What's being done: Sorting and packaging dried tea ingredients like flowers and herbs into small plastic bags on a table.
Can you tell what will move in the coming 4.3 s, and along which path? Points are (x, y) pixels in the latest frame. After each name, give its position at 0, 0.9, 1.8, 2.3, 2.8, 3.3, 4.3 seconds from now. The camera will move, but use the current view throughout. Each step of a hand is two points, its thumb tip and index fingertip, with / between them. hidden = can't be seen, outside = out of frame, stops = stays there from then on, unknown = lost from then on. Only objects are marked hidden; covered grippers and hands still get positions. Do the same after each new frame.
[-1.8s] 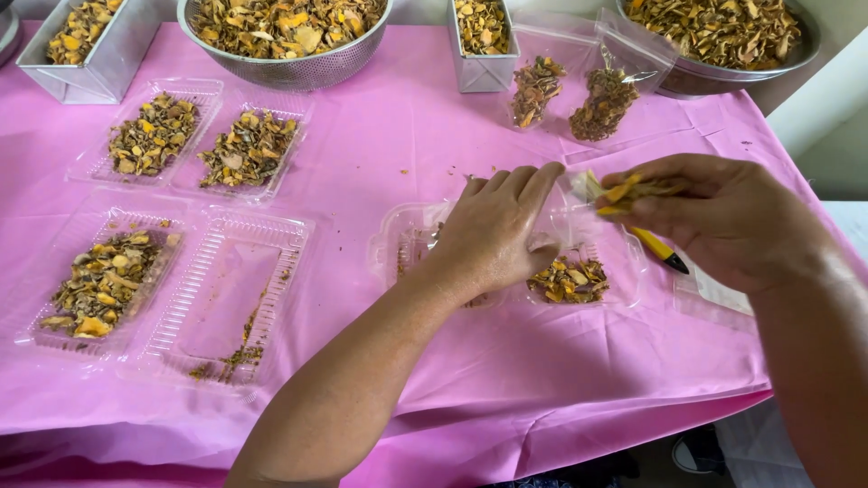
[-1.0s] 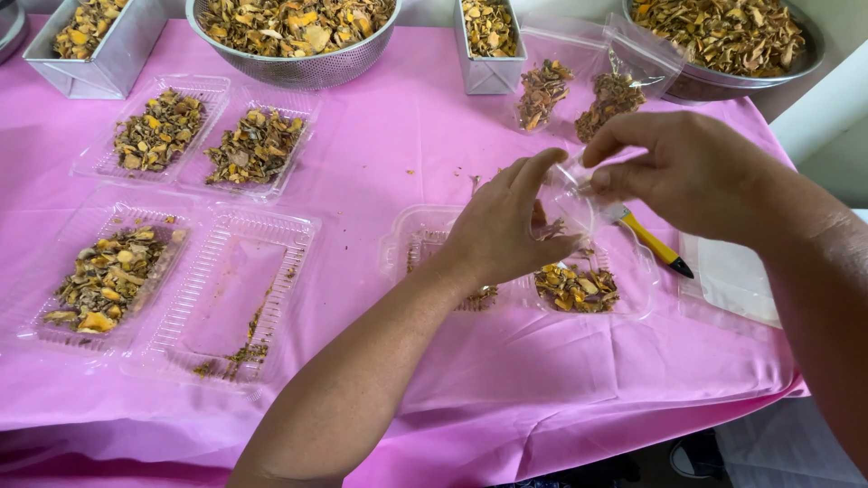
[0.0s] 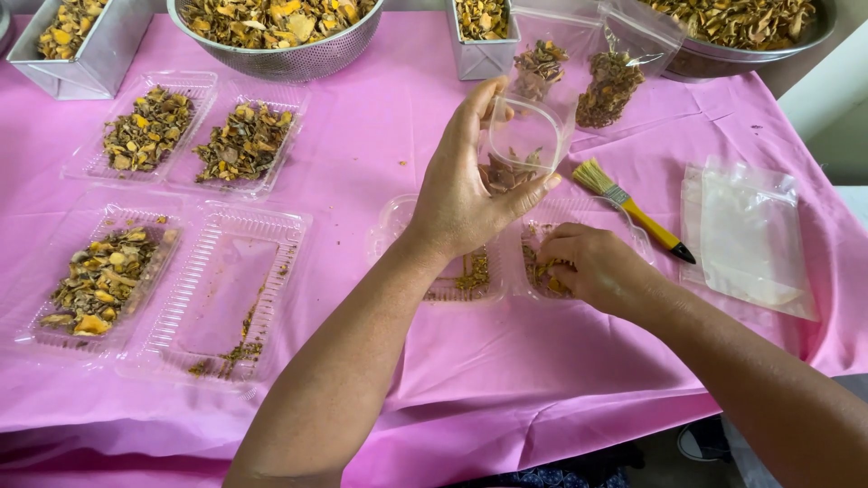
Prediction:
clear zip bag of dried herbs: (522, 156) (559, 201) (490, 150) (501, 141) (518, 150) (538, 159) (537, 159)
left hand: (551, 177)/(498, 80) (565, 234)/(560, 144) (510, 146)/(468, 67) (537, 167)/(476, 72) (552, 181)/(492, 78) (567, 200)/(522, 95) (566, 194)/(518, 96)
right hand: (555, 271)/(540, 265) (600, 184)/(594, 161) (567, 272)/(561, 237) (555, 271)/(540, 225) (555, 259)/(532, 252) (558, 259)/(551, 255) (628, 230)/(613, 221)

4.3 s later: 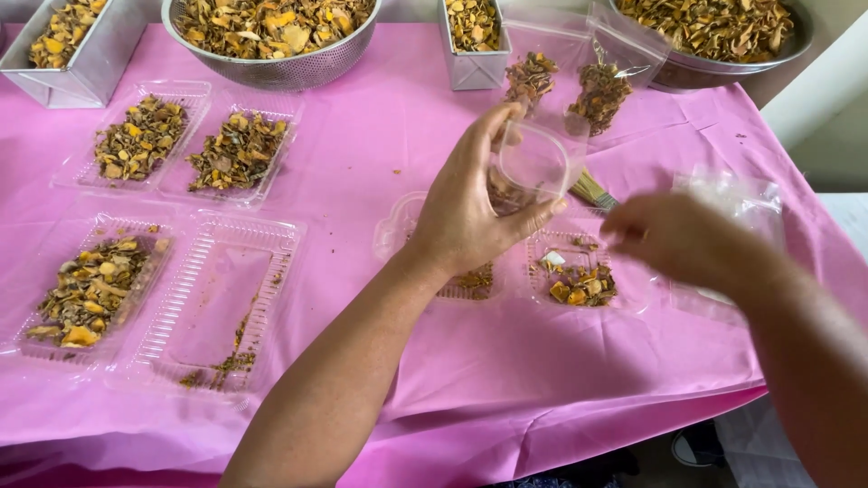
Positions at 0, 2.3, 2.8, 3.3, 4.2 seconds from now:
clear zip bag of dried herbs: (529, 169) (520, 157) (520, 171) (532, 186) (490, 160)
left hand: (557, 204)/(509, 108) (549, 187)/(494, 95) (544, 204)/(508, 112) (536, 227)/(526, 139) (521, 179)/(475, 86)
right hand: (619, 238)/(603, 229) (665, 364)/(643, 320) (556, 289)/(532, 265) (599, 225)/(588, 209) (583, 235)/(571, 213)

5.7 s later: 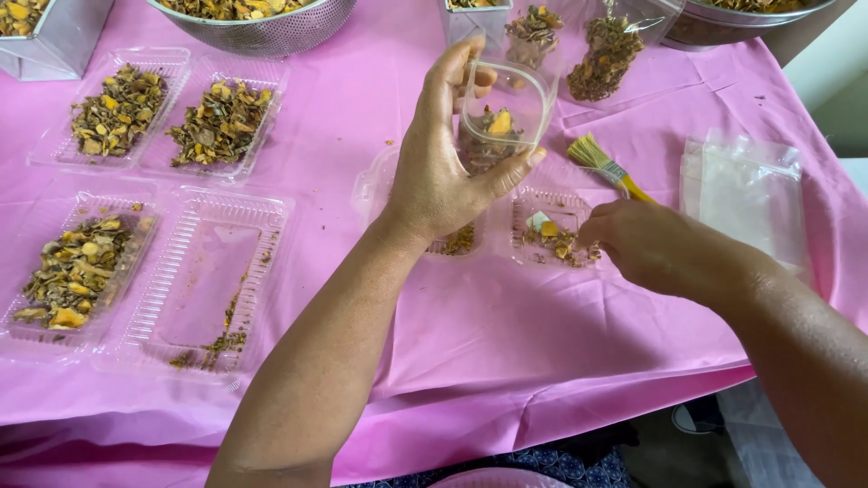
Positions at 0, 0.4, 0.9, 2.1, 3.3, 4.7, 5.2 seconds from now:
clear zip bag of dried herbs: (502, 125) (503, 123) (511, 126) (519, 154) (513, 132) stops
left hand: (536, 151)/(475, 43) (535, 150)/(475, 43) (541, 158)/(484, 50) (541, 190)/(517, 87) (543, 161)/(493, 63) (542, 178)/(504, 76) (550, 173)/(502, 67)
right hand: (620, 240)/(584, 257) (611, 250)/(531, 247) (577, 253)/(543, 252) (580, 85)/(567, 69) (590, 238)/(563, 239) (587, 106)/(591, 75) (604, 147)/(594, 145)

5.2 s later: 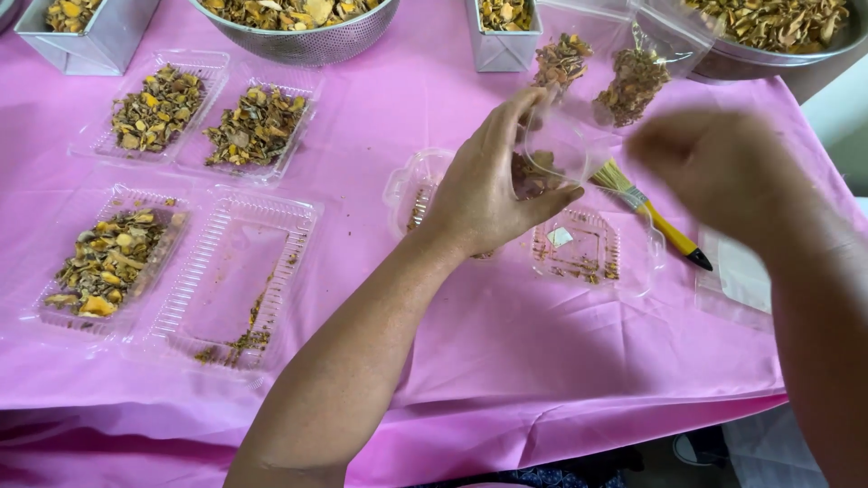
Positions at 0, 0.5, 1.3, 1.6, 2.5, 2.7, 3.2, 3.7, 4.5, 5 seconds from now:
clear zip bag of dried herbs: (548, 160) (547, 153) (536, 141) (590, 82) (605, 50) (617, 52) (626, 49) (646, 67) (603, 96) (624, 48)
left hand: (581, 195)/(541, 91) (573, 184)/(531, 86) (573, 173)/(524, 83) (549, 144)/(500, 58) (527, 138)/(520, 135) (528, 141)/(515, 145) (503, 120)/(525, 108) (514, 132)/(535, 117) (513, 128)/(508, 135) (515, 123)/(533, 123)
right hand: (632, 173)/(622, 170) (587, 261)/(592, 271) (562, 151)/(572, 106) (653, 50)/(665, 45) outside/(740, 5) outside outside outside (697, 32)/(682, 16) outside

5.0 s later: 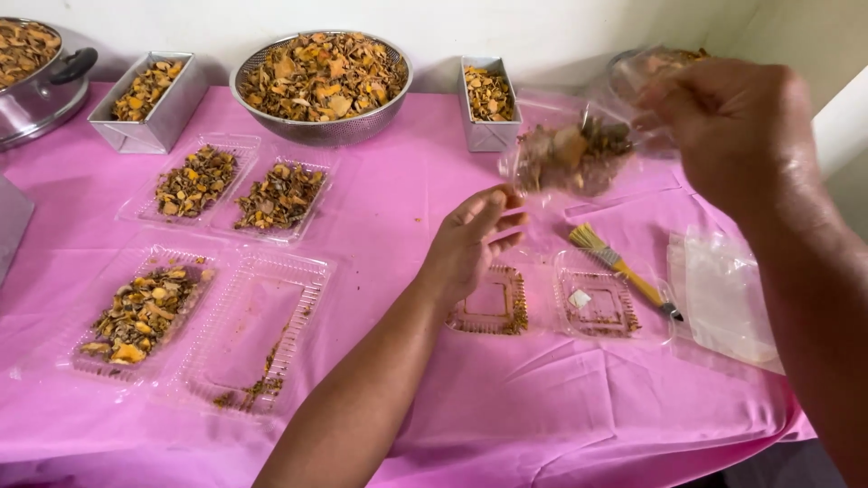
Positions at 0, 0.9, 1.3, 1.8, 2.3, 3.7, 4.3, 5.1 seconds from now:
clear zip bag of dried herbs: (580, 146) (568, 149) (575, 204) (516, 211) (525, 196) (528, 224) (520, 208) (531, 194)
left hand: (502, 200)/(517, 199) (522, 227)/(500, 180) (499, 187)/(488, 154) (510, 146)/(513, 127) (521, 157)/(521, 147) (539, 178)/(531, 173) (537, 149)/(524, 133) (513, 140)/(504, 137)
right hand: (643, 96)/(638, 109) (636, 75)/(635, 73) (589, 154)/(575, 146) (557, 160)/(568, 108) (530, 162)/(539, 132) (542, 187)/(546, 176) (570, 164)/(569, 155) (586, 145)/(584, 149)

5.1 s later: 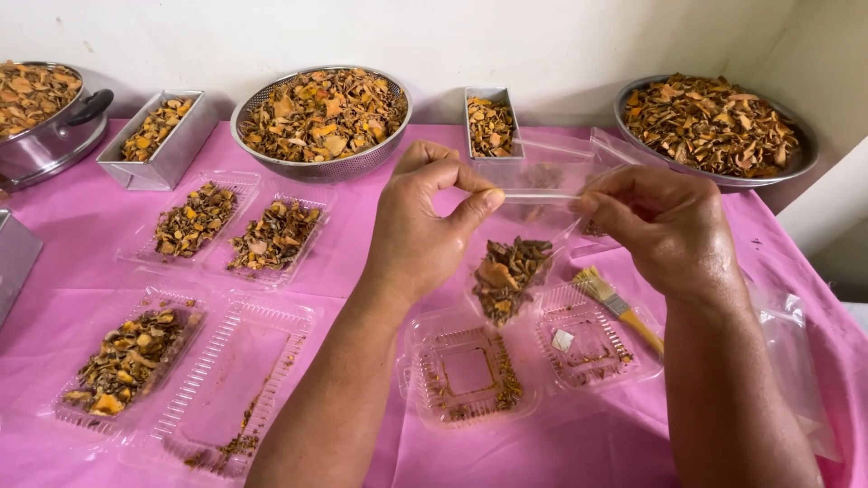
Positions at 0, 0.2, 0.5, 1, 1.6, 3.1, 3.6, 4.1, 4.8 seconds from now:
clear zip bag of dried herbs: (522, 251) (532, 248) (533, 228) (516, 217) (522, 219) (596, 207) stops
rectangular clear clamshell container with dried herbs: (182, 373) (182, 373) (182, 373) (182, 373) (182, 373) (182, 373) (182, 373) (182, 373) (253, 433)
left hand: (498, 198)/(489, 194) (503, 196)/(497, 186) (487, 187)/(487, 177) (457, 157)/(456, 160) (463, 159)/(465, 159) outside (86, 486)/(87, 460) (149, 469)/(161, 440) outside
right hand: (581, 205)/(579, 207) (593, 198)/(587, 197) (603, 187)/(601, 185) (565, 293)/(595, 209) (586, 299)/(576, 229) unknown

